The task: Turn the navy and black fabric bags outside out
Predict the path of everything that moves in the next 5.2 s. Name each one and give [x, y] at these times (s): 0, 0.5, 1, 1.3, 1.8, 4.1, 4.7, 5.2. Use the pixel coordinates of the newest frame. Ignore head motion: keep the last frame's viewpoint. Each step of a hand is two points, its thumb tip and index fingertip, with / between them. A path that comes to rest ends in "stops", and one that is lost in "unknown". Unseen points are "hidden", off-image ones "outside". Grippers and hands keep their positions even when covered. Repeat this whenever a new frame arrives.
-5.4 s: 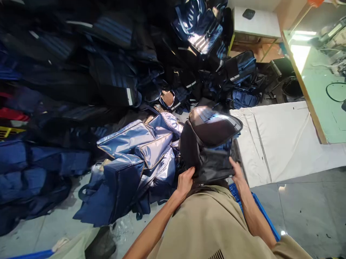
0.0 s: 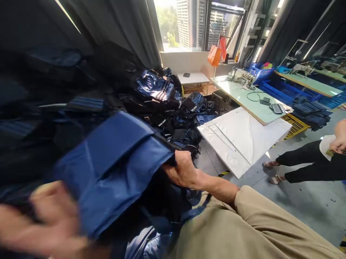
black and navy fabric bag: hidden [170, 158] [196, 164] [194, 163] [190, 160] [188, 160] [183, 161] [183, 163]

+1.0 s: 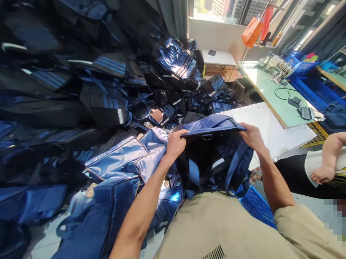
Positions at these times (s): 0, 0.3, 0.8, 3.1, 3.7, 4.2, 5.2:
black and navy fabric bag: [212, 153] [207, 150] [202, 146] [198, 146] [194, 145] [193, 147] [196, 148]
left hand: [182, 140]/[190, 135] [183, 128]/[189, 123] [182, 128]/[182, 120] [191, 150]/[192, 143] [181, 159]/[184, 154] [178, 174]/[179, 167] [178, 179]/[177, 175]
right hand: [234, 128]/[232, 128] [227, 129]/[225, 127] [216, 127]/[216, 124] [203, 137]/[204, 141] [209, 130]/[208, 136] [208, 130]/[205, 136] unknown

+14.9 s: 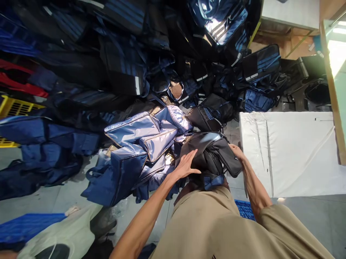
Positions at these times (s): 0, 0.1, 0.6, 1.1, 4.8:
black and navy fabric bag: [211, 157] [212, 156] [204, 158] [204, 161] hidden
left hand: [199, 166]/[197, 149] [195, 164]/[196, 150] [188, 164]/[197, 154] [186, 161]/[187, 157] unknown
right hand: [230, 140]/[229, 146] [231, 138]/[230, 143] [220, 155]/[227, 148] [219, 151]/[225, 146] unknown

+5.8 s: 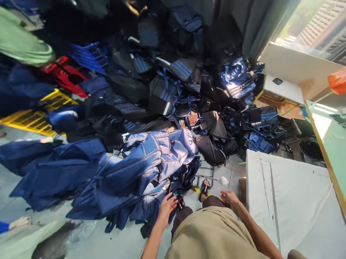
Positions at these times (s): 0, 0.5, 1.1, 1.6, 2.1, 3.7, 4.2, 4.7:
navy inside-out fabric bag: [127, 176] [127, 176] [137, 161] [135, 191] outside [254, 231] [227, 178] [223, 187]
left hand: [176, 195]/[173, 192] [163, 183]/[162, 180] [137, 175]/[137, 174] [118, 182]/[123, 183] unknown
right hand: [220, 191]/[222, 193] [220, 217]/[223, 219] [216, 224]/[219, 229] [186, 205]/[191, 186] [191, 195]/[199, 175] [269, 218]/[263, 206] [227, 161]/[232, 162] [223, 161]/[221, 162]

